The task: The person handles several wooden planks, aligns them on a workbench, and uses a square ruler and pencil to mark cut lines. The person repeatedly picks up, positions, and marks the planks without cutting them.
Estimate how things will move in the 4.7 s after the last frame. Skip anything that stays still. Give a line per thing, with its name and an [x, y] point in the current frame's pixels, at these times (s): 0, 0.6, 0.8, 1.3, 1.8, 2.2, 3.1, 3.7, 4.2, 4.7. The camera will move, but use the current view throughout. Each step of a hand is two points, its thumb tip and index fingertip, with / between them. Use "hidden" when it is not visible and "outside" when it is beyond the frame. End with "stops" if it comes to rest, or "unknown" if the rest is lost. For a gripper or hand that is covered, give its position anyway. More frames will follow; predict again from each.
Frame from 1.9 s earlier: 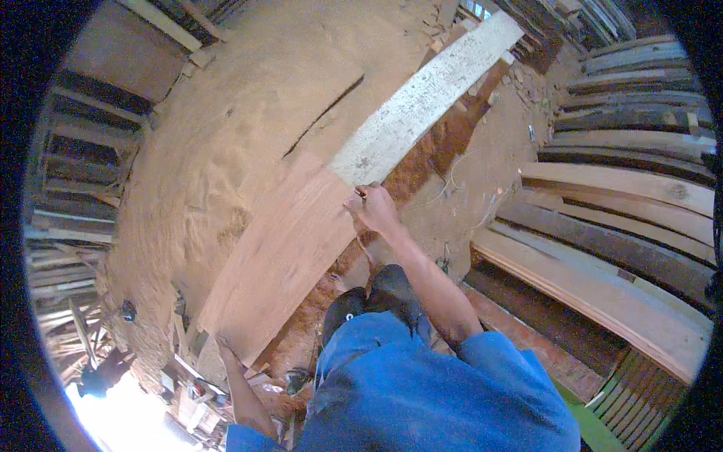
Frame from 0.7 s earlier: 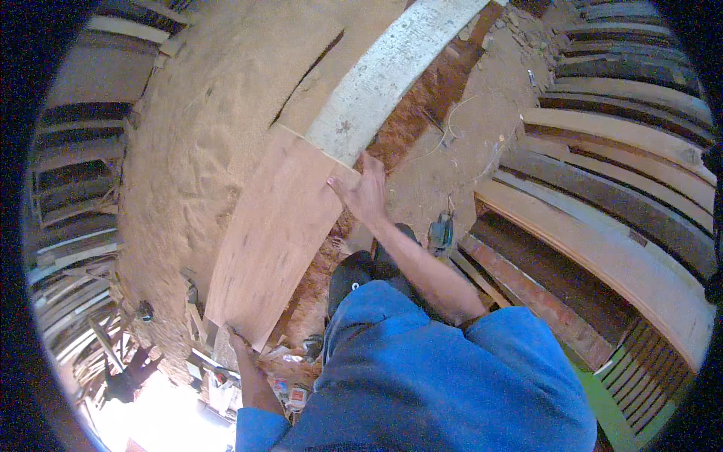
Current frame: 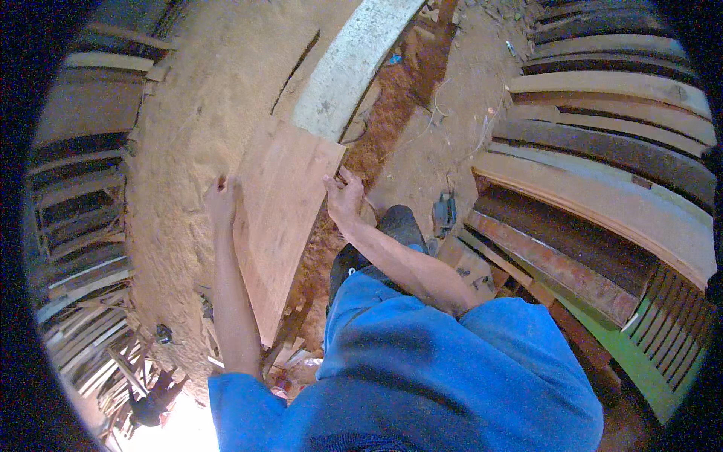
wide reddish wooden plank: [280, 209] [272, 209] [272, 210] [274, 210] [279, 215] [275, 217] [276, 236] [265, 234] stops
left hand: [230, 179]/[221, 181] [244, 157]/[242, 171] [242, 156]/[241, 172] [243, 157]/[238, 173] [244, 158]/[239, 172] [234, 227]/[220, 226] [287, 290]/[293, 289] [282, 287]/[289, 285] [281, 277]/[287, 275] [281, 284]/[287, 280]
right hand: [326, 178]/[335, 168] [318, 180]/[327, 173] [318, 180]/[328, 171] [319, 180]/[328, 171] [319, 178]/[331, 172] [327, 180]/[332, 179] [226, 268]/[215, 251] [224, 265]/[225, 244] stops

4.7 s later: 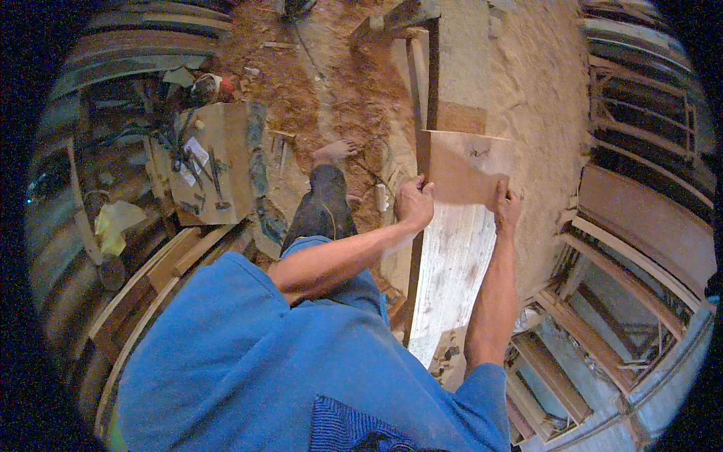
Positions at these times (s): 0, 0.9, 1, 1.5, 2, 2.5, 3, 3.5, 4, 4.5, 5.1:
left hand: [432, 184]/[423, 177] [424, 228]/[416, 216] [422, 262]/[415, 253] [420, 307]/[415, 301] [420, 311]/[417, 307] [420, 312]/[417, 306] [419, 312]/[415, 305] [403, 296]/[394, 281] [334, 276]/[334, 270] outside unknown
right hand: [499, 180]/[496, 188] [472, 296]/[474, 294] [469, 300]/[472, 299] [469, 303]/[469, 302] [472, 300]/[472, 298] [472, 300]/[472, 298] [473, 300]/[474, 297] [454, 308]/[447, 303] [437, 314]/[433, 308] [442, 319]/[440, 317] [442, 277]/[446, 275]

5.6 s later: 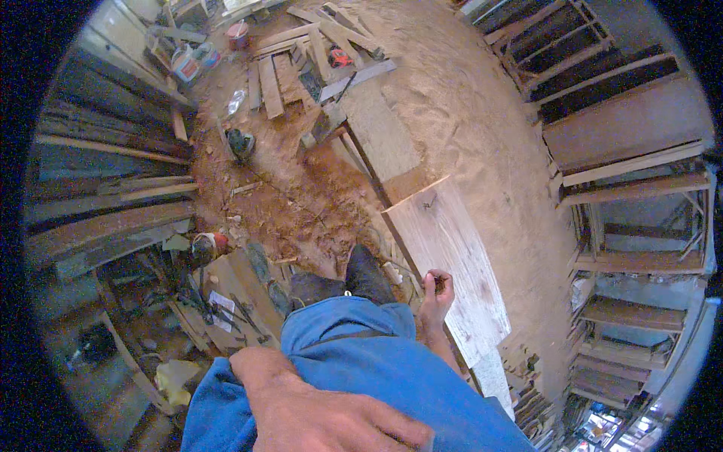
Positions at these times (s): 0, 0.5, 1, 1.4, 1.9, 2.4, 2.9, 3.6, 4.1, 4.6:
pale yellowish wooden plank: hidden hidden [438, 199] [438, 199] [443, 197] [463, 160] [490, 86] [391, 59] [333, 9] [329, 40]
left hand: outside [364, 60]/[357, 78] [327, 51]/[325, 39] [313, 58]/[311, 45] [304, 56]/[300, 44] [309, 54]/[304, 41] [322, 49]/[317, 35] [389, 37]/[386, 50] [320, 31]/[308, 28] [271, 75]/[259, 64]
right hand: [430, 274]/[431, 273] [471, 209]/[473, 208] [438, 149]/[443, 155] [439, 251]/[447, 254] [425, 253]/[434, 263] [461, 209]/[459, 229] [518, 156]/[488, 155] [385, 201]/[368, 184] [286, 164]/[289, 168] outside

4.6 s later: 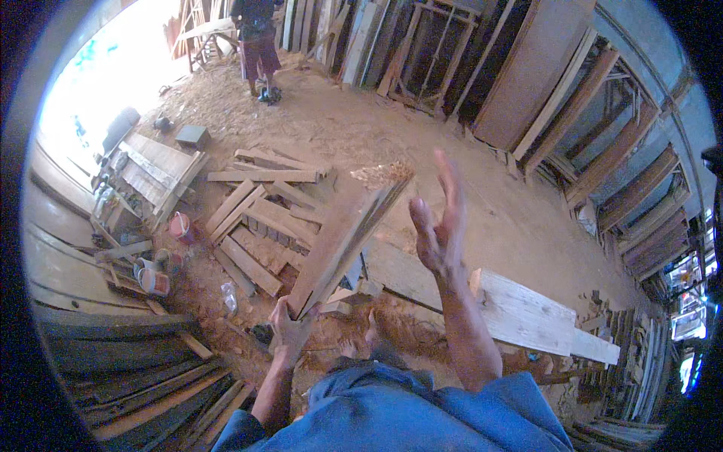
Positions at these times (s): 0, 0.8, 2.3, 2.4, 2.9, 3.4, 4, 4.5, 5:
pale yellowish wooden plank: [339, 243] [300, 296] [430, 343] [438, 350] [500, 372] [526, 373] [547, 336] [540, 332] [540, 332]
left hand: [316, 305]/[293, 300] [276, 329]/[265, 321] [382, 319]/[381, 328] [393, 327]/[390, 337] [435, 366]/[428, 353] [453, 403]/[464, 360] [502, 352]/[519, 319] [500, 346]/[519, 318] [497, 348]/[515, 319]
right hand: [410, 205]/[434, 167] [355, 238]/[364, 216] [537, 304]/[529, 289] [543, 313]/[531, 303] [573, 348]/[567, 350] [575, 363]/[571, 363] [570, 349]/[570, 348] [561, 347]/[562, 347] [563, 348]/[563, 346]

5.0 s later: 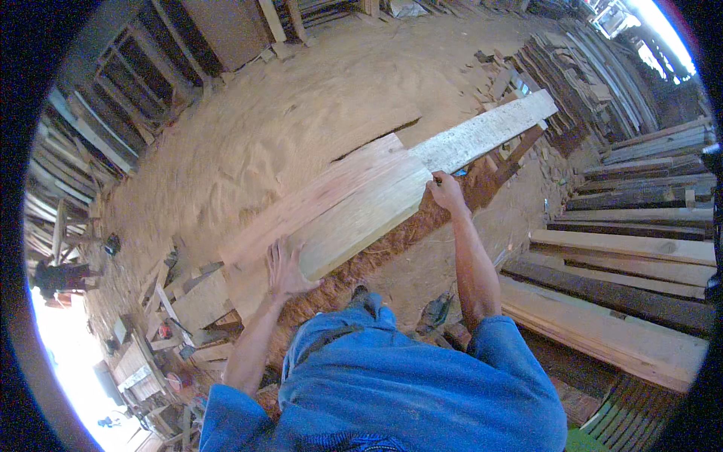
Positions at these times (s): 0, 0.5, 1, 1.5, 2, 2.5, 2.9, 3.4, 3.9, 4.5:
left hand: [317, 282]/[301, 240] [315, 277]/[299, 235] [310, 274]/[298, 231] [310, 273]/[297, 230] [311, 274]/[297, 231] [312, 273]/[297, 230] [265, 305]/[227, 288] [257, 312]/[237, 306] stops
right hand: [428, 182]/[432, 176] [427, 179]/[432, 173] [425, 178]/[431, 171] [425, 177]/[430, 170] [425, 178]/[430, 170] [428, 178]/[438, 173] [431, 189]/[435, 179] [439, 194]/[440, 177] stops

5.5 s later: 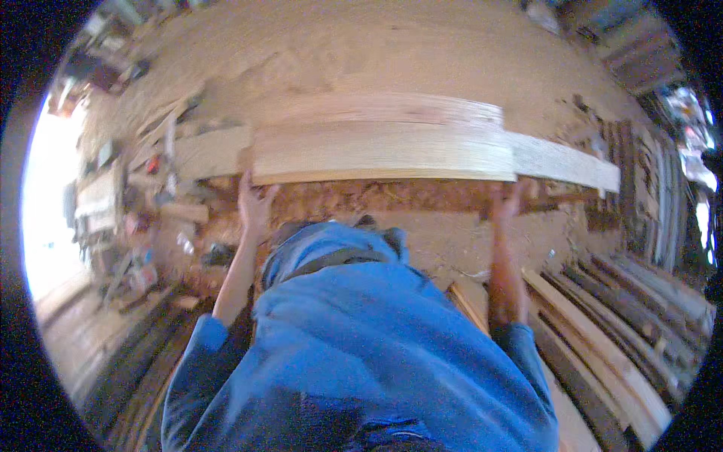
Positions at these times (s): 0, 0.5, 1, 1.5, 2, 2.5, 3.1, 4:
pale yellowish wooden plank: [382, 153] [384, 149] [404, 142] [399, 142] [391, 151] [383, 151] [366, 159] [359, 154]
left hand: [276, 186]/[255, 168] [260, 158]/[233, 150] [395, 170]/[410, 119] [362, 171]/[363, 136] [273, 186]/[281, 190] [288, 176]/[293, 174] [313, 174]/[313, 178] [307, 176]/[308, 176]
right hand: [496, 188]/[509, 181] [475, 168]/[468, 166] [466, 164]/[470, 176] [463, 165]/[460, 171] [475, 170]/[476, 177] [465, 159]/[487, 158] [317, 140]/[325, 114] [311, 138]/[324, 116]

